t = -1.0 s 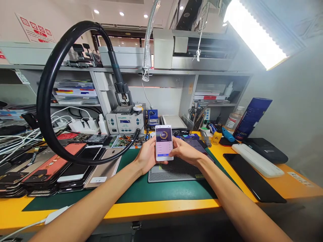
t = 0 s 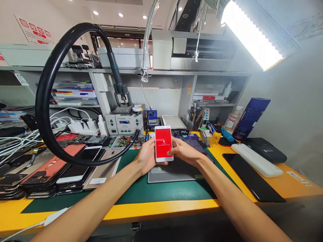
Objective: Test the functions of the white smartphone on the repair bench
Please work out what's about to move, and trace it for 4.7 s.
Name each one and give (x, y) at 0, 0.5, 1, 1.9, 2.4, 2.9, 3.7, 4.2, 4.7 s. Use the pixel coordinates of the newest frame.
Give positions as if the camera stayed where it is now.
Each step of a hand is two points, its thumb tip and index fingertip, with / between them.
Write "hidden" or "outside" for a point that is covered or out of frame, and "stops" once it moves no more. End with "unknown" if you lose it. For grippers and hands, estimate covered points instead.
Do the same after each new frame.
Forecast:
left hand: (159, 136)/(170, 139) (157, 136)/(169, 138) (154, 135)/(169, 138) stops
right hand: (168, 155)/(162, 143) (165, 141)/(163, 139) (159, 145)/(162, 141) (157, 149)/(162, 141) (162, 144)/(162, 141) (168, 140)/(164, 139) (163, 142)/(162, 142) stops

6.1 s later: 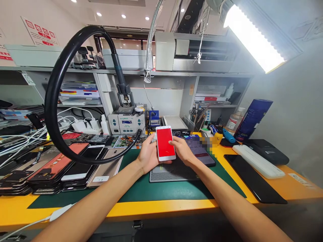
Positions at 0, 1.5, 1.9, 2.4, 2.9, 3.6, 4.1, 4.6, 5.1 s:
right hand: (168, 142)/(164, 142) (160, 147)/(163, 141) (168, 136)/(162, 138) (168, 139)/(164, 140) (162, 144)/(163, 141) (165, 145)/(164, 141) (168, 140)/(165, 143) (166, 141)/(164, 142) (162, 144)/(164, 141)

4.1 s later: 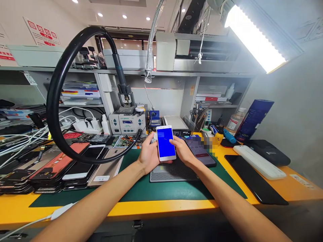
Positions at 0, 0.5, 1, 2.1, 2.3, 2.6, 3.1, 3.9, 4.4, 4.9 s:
right hand: (169, 140)/(166, 143) (166, 141)/(165, 142) (162, 144)/(164, 141) (169, 139)/(168, 144) (170, 137)/(167, 143) (170, 136)/(164, 141) (168, 139)/(166, 144) (160, 148)/(162, 143) (169, 141)/(166, 143) (163, 144)/(164, 143)

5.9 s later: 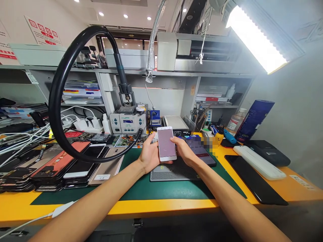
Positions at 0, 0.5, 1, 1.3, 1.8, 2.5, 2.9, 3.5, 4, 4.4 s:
right hand: (170, 138)/(166, 142) (170, 140)/(167, 144) (164, 143)/(164, 143) (160, 150)/(161, 141) (170, 144)/(164, 142) (169, 138)/(163, 140) stops

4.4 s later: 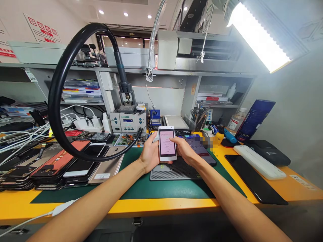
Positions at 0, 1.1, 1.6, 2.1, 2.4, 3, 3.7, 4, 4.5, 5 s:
right hand: (169, 138)/(164, 140) (170, 145)/(164, 141) (169, 141)/(164, 139) (170, 138)/(164, 140) (170, 136)/(165, 142) (172, 133)/(164, 139) (170, 134)/(164, 140) (168, 142)/(163, 139) (169, 140)/(165, 141) (171, 134)/(162, 137)

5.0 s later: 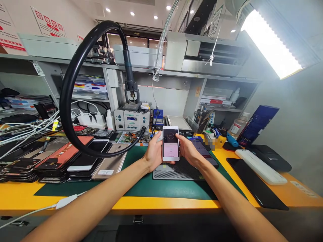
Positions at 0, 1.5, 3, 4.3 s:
white smartphone: (171, 143) (169, 142) (170, 141) (177, 138)
left hand: (162, 131)/(177, 138) (164, 135)/(176, 142) (164, 134)/(177, 140) (129, 207)/(127, 212)
right hand: (175, 134)/(166, 137) (178, 157)/(168, 139) (175, 138)/(167, 137) (187, 129)/(172, 131)

